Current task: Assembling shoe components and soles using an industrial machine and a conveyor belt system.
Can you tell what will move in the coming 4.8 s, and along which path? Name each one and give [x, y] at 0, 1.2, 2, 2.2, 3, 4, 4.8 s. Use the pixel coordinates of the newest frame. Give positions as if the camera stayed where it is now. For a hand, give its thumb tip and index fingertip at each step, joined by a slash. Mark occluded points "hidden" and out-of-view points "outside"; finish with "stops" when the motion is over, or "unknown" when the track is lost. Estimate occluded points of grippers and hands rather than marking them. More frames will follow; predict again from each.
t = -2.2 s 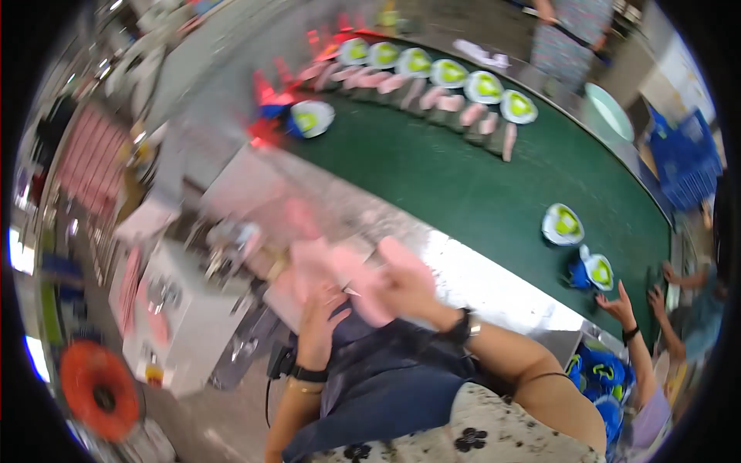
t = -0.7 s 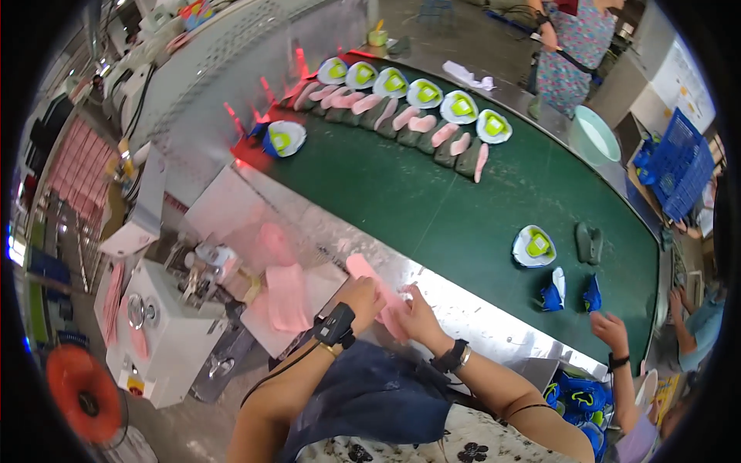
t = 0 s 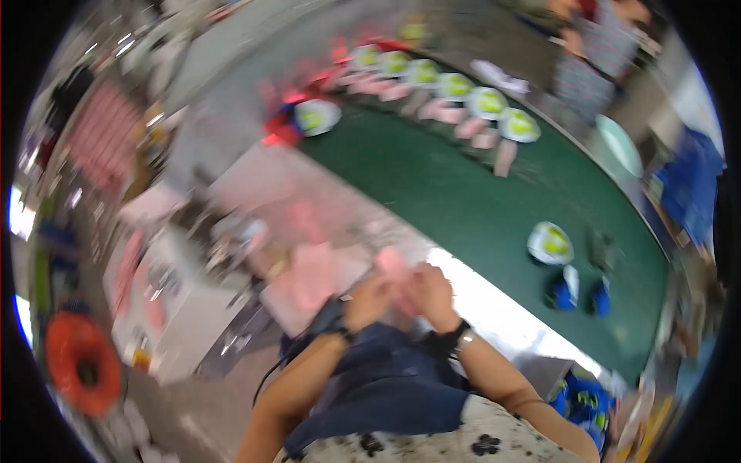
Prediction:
thin bundle of pink insoles: [396, 275] [436, 268] hidden hidden [151, 440] hidden hidden
thick banded bundle of pink insoles: [313, 275] [313, 275] [142, 455] outside outside hidden hidden
left hand: [388, 288]/[387, 284] [293, 327]/[266, 286] outside/[148, 450] outside outside unknown
right hand: [408, 282]/[416, 279] [438, 288]/[453, 262] [224, 257]/[224, 256] [184, 306]/[184, 305] [152, 442]/[151, 435] unknown

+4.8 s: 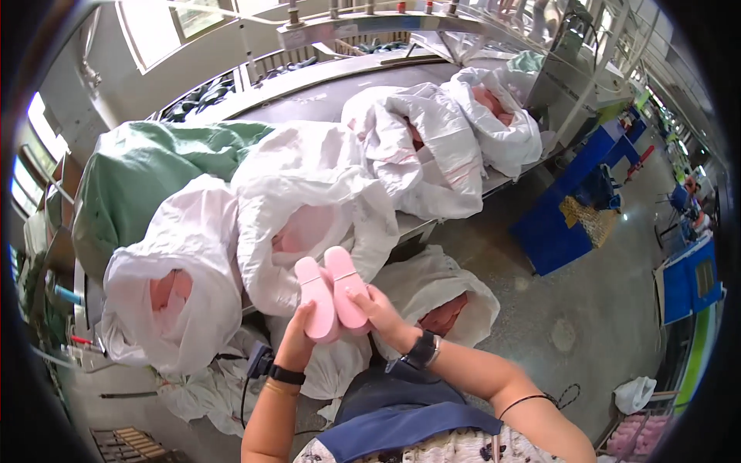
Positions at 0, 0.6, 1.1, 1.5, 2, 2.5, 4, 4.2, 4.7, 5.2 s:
thin bundle of pink insoles: [347, 288] [341, 276] [324, 237] [312, 204] hidden hidden hidden hidden hidden hidden
thick banded bundle of pink insoles: [316, 300] [311, 284] [296, 249] [302, 240] [295, 223] stops
white woven sack with red stripes: [419, 150] [419, 150] [419, 150] [419, 150] [405, 146] [392, 136] [397, 147] [405, 145] [422, 140] [414, 160]
left hand: [307, 304]/[324, 297] [303, 287]/[321, 281] [288, 246]/[303, 248] [287, 228]/[300, 235] [296, 231]/[289, 223] [394, 203]/[398, 197] [437, 144]/[430, 141] [468, 139]/[463, 134] [493, 152]/[488, 142] [490, 182]/[486, 174]
right hand: [351, 291]/[346, 288] [346, 280]/[340, 280] [330, 233]/[327, 244] [308, 192]/[314, 202] [382, 183]/[386, 175] [310, 124]/[310, 124] [351, 104]/[347, 104] [345, 100]/[344, 108] [411, 95]/[400, 94] [433, 104]/[422, 103]

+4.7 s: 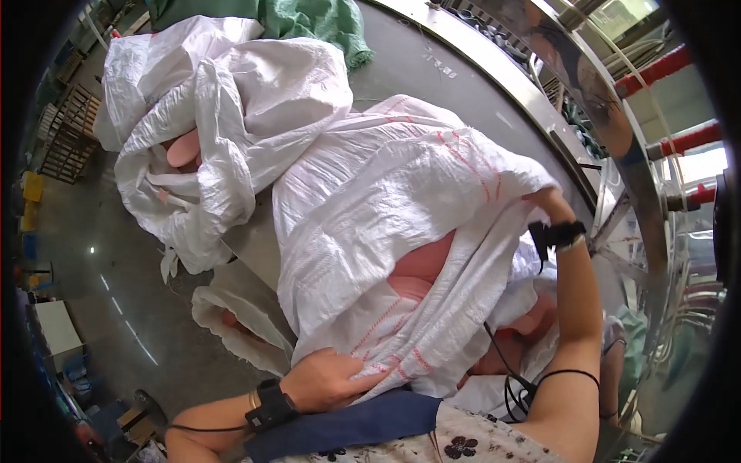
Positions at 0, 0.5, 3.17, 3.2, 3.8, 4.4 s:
white woven sack with red stripes: [405, 249] [400, 243] [423, 216] [416, 215] [413, 224] [415, 245]
left hand: [359, 387]/[384, 374] [375, 369]/[391, 359] [375, 169]/[367, 159] [433, 219]/[426, 204] [367, 352]/[391, 338] [409, 291]/[413, 258]
right hand: [504, 200]/[499, 182] [513, 240]/[509, 222] [504, 193]/[528, 185] [506, 205]/[528, 198] [519, 258]/[509, 253] [446, 270]/[449, 217]

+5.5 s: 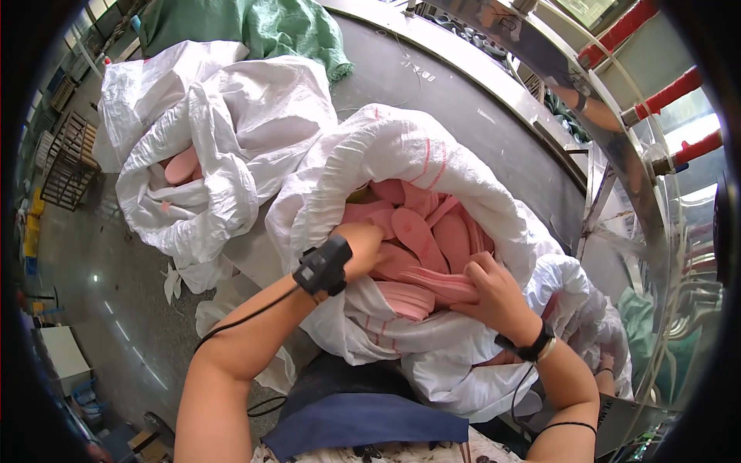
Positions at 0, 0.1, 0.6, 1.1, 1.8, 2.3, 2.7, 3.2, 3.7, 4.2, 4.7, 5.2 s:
large loose stack of pink insoles: [440, 285] [454, 293] [516, 273] [524, 300] [537, 312] [525, 302] [489, 241] [296, 338] [292, 361] [316, 359] [323, 368] hidden
left hand: [386, 254]/[384, 236] [393, 262]/[396, 244] [381, 262]/[386, 251] [386, 280]/[401, 259] [395, 297]/[400, 277] [395, 251]/[401, 230] [393, 203]/[392, 211] [287, 342]/[312, 322] [273, 375]/[305, 333] [299, 365]/[334, 333] [286, 372]/[337, 325] unknown
right hand: [458, 306]/[470, 277] [471, 312]/[482, 287] [516, 302]/[537, 273] [518, 327]/[538, 300] [529, 337]/[545, 315] [521, 331]/[537, 305] [489, 273]/[504, 247] [305, 368]/[327, 337] [477, 247]/[501, 250] [479, 251]/[498, 235] [435, 348]/[450, 320] [462, 258]/[456, 260]

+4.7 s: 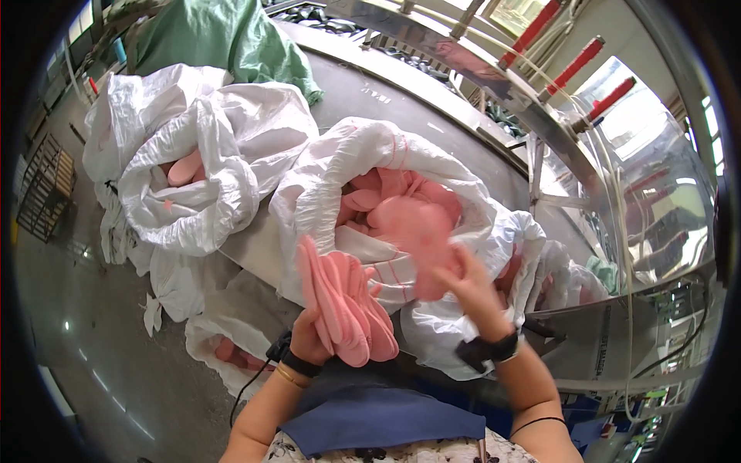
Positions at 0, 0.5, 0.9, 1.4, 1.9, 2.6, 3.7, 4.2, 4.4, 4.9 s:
large loose stack of pink insoles: [345, 304] hidden hidden hidden hidden hidden [400, 201] [426, 175] [393, 222] [151, 450]
right hand: [433, 272]/[438, 252] [435, 220]/[430, 227] [437, 215]/[451, 212] [426, 244]/[439, 234] [418, 229]/[446, 218] [421, 220]/[456, 202] [444, 209]/[434, 208] [450, 207]/[438, 188] [434, 243]/[402, 235] outside

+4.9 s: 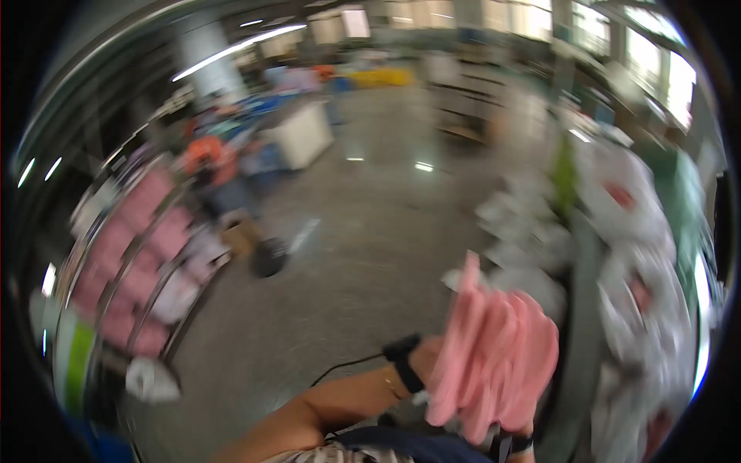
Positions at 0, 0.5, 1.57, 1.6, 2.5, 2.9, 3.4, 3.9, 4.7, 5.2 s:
large loose stack of pink insoles: [492, 353] [271, 221] [223, 134] [219, 136] [189, 170] [191, 173] [190, 165] [195, 165] [192, 152] [190, 155]
left hand: [439, 336]/[453, 303] [248, 211]/[246, 199] [209, 133]/[213, 129] [205, 134]/[210, 131] [182, 168]/[184, 170] [188, 175]/[189, 176] [188, 163]/[187, 167] [192, 163]/[193, 166] [193, 149]/[187, 151] [193, 159]/[194, 162]
right hand: [443, 349]/[419, 345] [283, 221]/[278, 221] [232, 135]/[229, 140] [226, 137]/[223, 143] [190, 164]/[193, 169] [191, 166]/[189, 167] [188, 159]/[190, 164] [194, 159]/[194, 164] [189, 151]/[190, 154] [194, 156]/[191, 161]

